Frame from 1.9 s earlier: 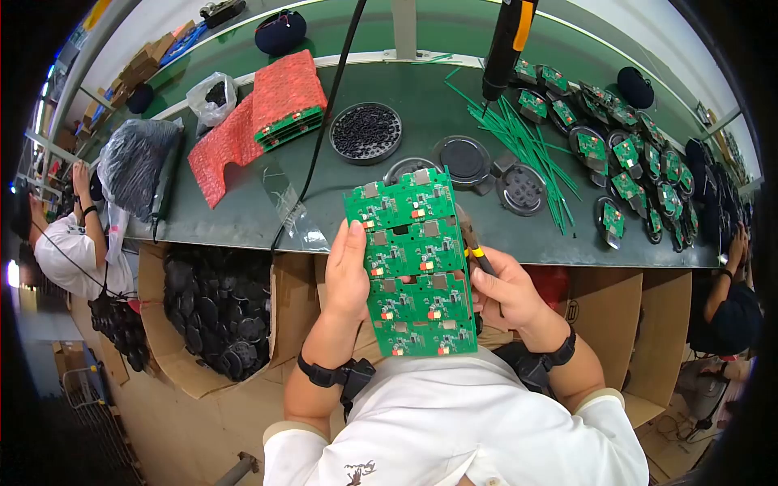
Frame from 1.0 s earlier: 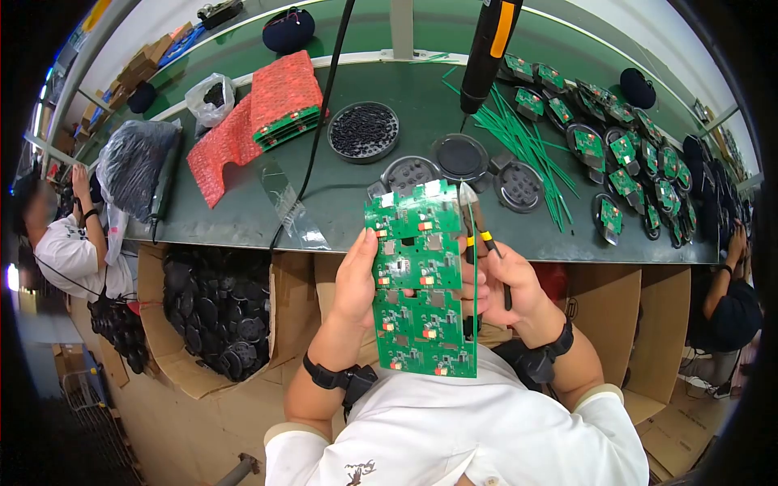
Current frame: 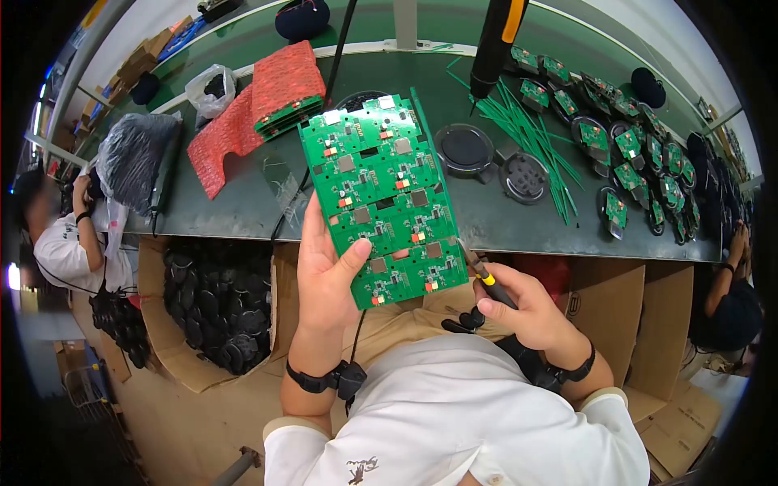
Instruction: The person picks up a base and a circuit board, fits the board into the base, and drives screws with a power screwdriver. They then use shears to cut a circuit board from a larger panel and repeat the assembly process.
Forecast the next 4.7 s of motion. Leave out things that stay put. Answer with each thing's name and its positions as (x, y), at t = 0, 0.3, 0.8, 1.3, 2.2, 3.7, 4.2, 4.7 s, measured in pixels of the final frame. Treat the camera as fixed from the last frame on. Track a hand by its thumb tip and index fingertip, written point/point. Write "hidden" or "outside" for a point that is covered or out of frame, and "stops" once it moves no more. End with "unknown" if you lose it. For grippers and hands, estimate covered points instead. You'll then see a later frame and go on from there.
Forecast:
green circuit board panel: (383, 200) (378, 196) (407, 192) (421, 220) (426, 199) (366, 221) (373, 227) (374, 228)
yellow and black shears: (485, 278) (486, 279) (495, 293) (590, 203) (522, 216) (457, 264) (455, 285) (456, 291)
thin green edge strip: (435, 170) (429, 165) (457, 173) (552, 155) hidden hidden hidden hidden
left hand: (375, 240)/(340, 176) (372, 235)/(334, 171) (392, 231)/(369, 171) (402, 256)/(380, 190) (389, 258)/(409, 211) (374, 259)/(343, 225) (380, 271)/(357, 225) (379, 271)/(359, 228)
right hand: (478, 304)/(467, 270) (476, 305)/(465, 276) (508, 317)/(475, 306) (588, 229)/(594, 207) (486, 246)/(497, 216) (453, 294)/(442, 271) (450, 312)/(439, 297) (453, 314)/(442, 306)

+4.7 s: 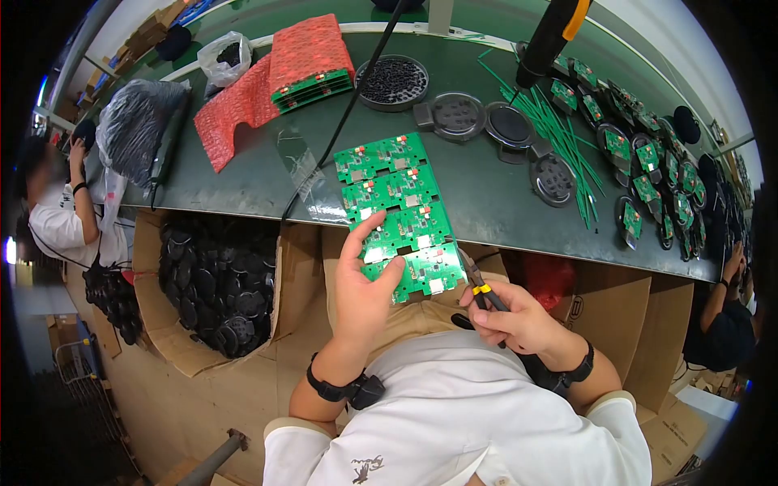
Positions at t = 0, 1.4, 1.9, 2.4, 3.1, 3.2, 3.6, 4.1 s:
green circuit board panel: (399, 215) (403, 224) (406, 212) (407, 186) (399, 218) (399, 222) (407, 231) (408, 227)
yellow and black shears: (480, 288) (479, 270) (480, 274) (485, 275) (492, 295) (492, 296) (486, 268) (482, 276)
green circuit board panel section: hidden hidden (424, 269) (275, 205) (267, 155) stops
thin green edge strip: hidden hidden (458, 236) (466, 241) (464, 260) (463, 259) (475, 274) (468, 284)
left hand: (401, 262)/(382, 214) (407, 274)/(390, 228) (392, 257)/(394, 234) (247, 211)/(241, 190) (377, 224)/(372, 194) (379, 231)/(375, 204) (389, 249)/(388, 222) (376, 232)/(385, 210)
right hand: (476, 312)/(464, 303) (475, 299)/(462, 285) (478, 302)/(463, 288) (483, 303)/(473, 287) (493, 325)/(482, 313) (493, 328)/(480, 311) (486, 309)/(464, 277) (474, 312)/(460, 289)

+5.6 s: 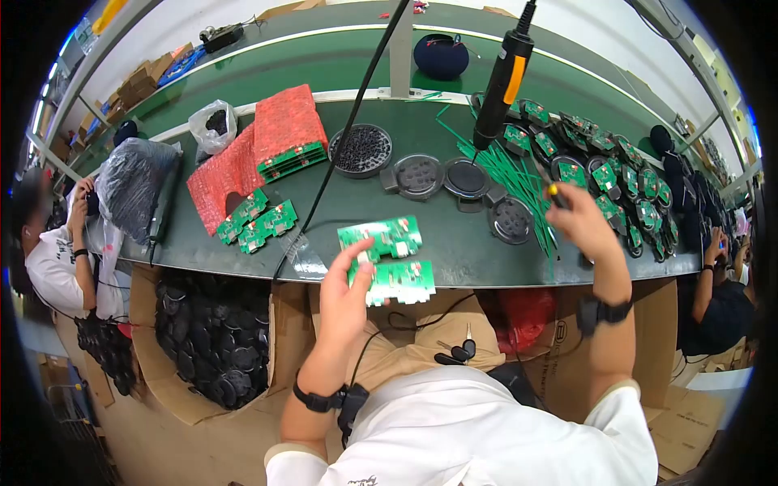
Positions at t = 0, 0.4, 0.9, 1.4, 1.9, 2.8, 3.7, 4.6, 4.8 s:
green circuit board panel: (387, 253) (368, 225) (370, 225) (362, 213) (362, 213) (331, 183) (346, 190) stops
yellow and black shears: (554, 192) (521, 131) (453, 119) stops
round black plastic base: (417, 176) (417, 176) (417, 176) (417, 176) (417, 176) (417, 176) (429, 255) (424, 249) (424, 250)
small green circuit board: hidden hidden hidden (455, 263) (442, 205) (520, 224) (454, 204) stops
small green circuit board: hidden hidden hidden (414, 269) (370, 256) (340, 236) stops
left hand: (368, 260)/(373, 240) (355, 238)/(340, 205) (356, 245)/(342, 218) (427, 259)/(421, 235) (372, 238)/(369, 220) (395, 201)/(395, 183) (426, 287)/(429, 258) (418, 267)/(414, 221) (414, 264)/(409, 221)
right hand: (547, 217)/(542, 202) (518, 148)/(532, 134) (472, 132)/(482, 119) (443, 260)/(454, 242) (431, 212)/(439, 194) (535, 219)/(533, 217) (469, 204)/(458, 182) (457, 206)/(448, 172) (455, 209)/(446, 174)

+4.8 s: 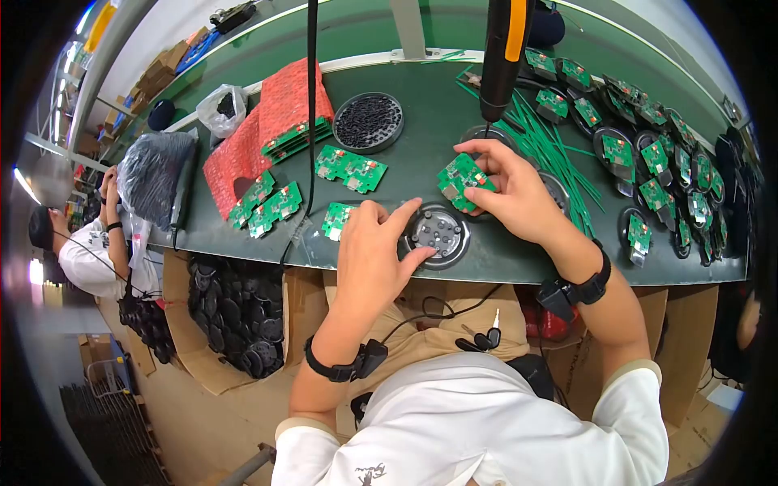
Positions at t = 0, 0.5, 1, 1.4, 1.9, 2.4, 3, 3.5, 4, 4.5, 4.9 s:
round black plastic base: (436, 236) (445, 230) (437, 227) (431, 220) (436, 214) (437, 218) stops
small green circuit board: (464, 182) (449, 204) (437, 228) (420, 203) hidden hidden hidden hidden hidden hidden hidden
left hand: (421, 253)/(415, 205) (446, 272)/(416, 243) (442, 268)/(420, 241) (432, 230)/(410, 209) (429, 224)/(422, 195) (424, 224)/(423, 198) (433, 224)/(429, 196) (433, 228)/(434, 194) (438, 239)/(440, 203) stops
right hand: (468, 191)/(458, 149) (459, 202)/(457, 187) (450, 225)/(449, 209) (453, 233)/(437, 204) (456, 218)/(438, 194) (453, 225)/(437, 199) (455, 219)/(440, 196) (461, 223)/(441, 199) (462, 214)/(448, 207) (460, 210)/(446, 204) (458, 209)/(445, 199)

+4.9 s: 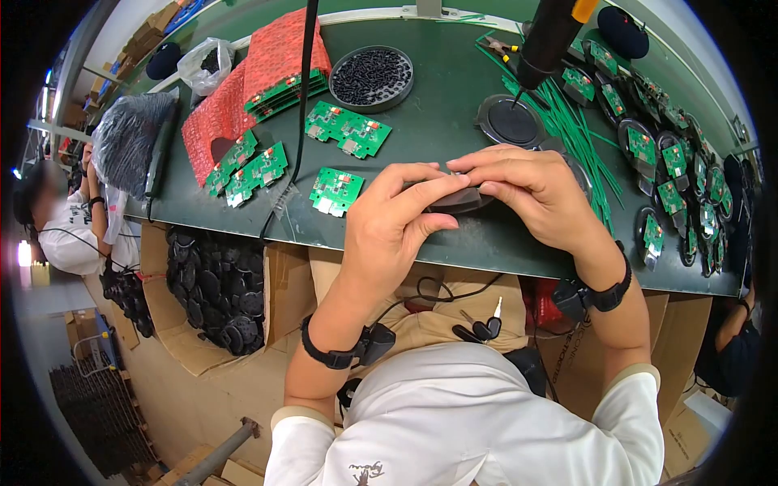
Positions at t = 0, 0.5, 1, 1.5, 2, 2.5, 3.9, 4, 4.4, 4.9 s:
round black plastic base: (459, 198) (460, 196) (459, 194) (459, 196) (458, 196) (458, 196) (448, 216) stops
small green circuit board: hidden hidden hidden (462, 182) hidden hidden (449, 219) (448, 220) (449, 221) (448, 229)
left hand: (458, 222)/(457, 179) (460, 221)/(459, 174) (456, 213)/(457, 167) (449, 210)/(455, 167) (450, 207)/(453, 175) (453, 207)/(452, 175) (455, 271)/(438, 229) (457, 271)/(438, 230) (460, 270)/(440, 228) (465, 275)/(443, 227)
right hand: (481, 186)/(466, 173) (485, 181)/(470, 170) (484, 183)/(470, 174) (485, 188)/(471, 178) (481, 207)/(477, 183) (481, 207)/(480, 184) (463, 217)/(462, 204) (463, 219)/(464, 206) (464, 219)/(470, 208) (463, 221)/(470, 209)

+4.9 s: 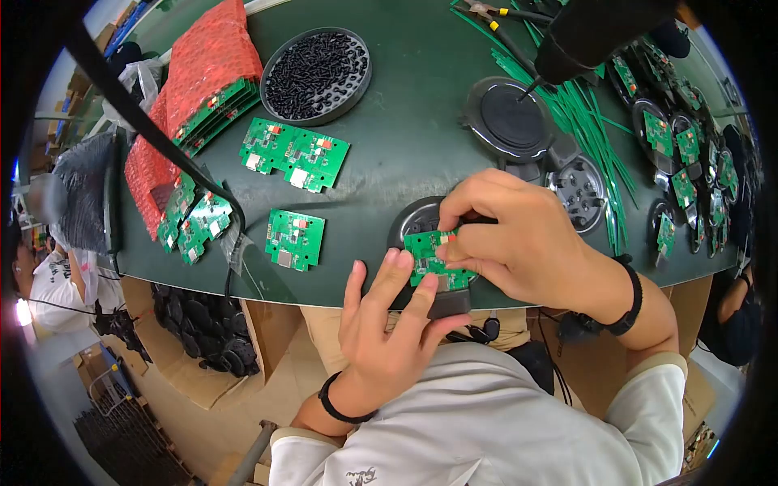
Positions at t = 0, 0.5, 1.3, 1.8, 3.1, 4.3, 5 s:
round black plastic base: (433, 249) (433, 248) (437, 265) (438, 274) (438, 274) (438, 274) (439, 259)
black and orange power screwdriver: (598, 27) (598, 27) (598, 27) outside (649, 53) (645, 114) hidden
left hand: (462, 318)/(431, 274) (462, 317)/(425, 276) (403, 294)/(386, 274) (339, 86)/(327, 69) (382, 169)/(389, 141) (415, 266)/(409, 245) (463, 314)/(432, 273)
right hand: (456, 263)/(465, 252) (457, 259)/(460, 248) (458, 274)/(454, 263) unknown

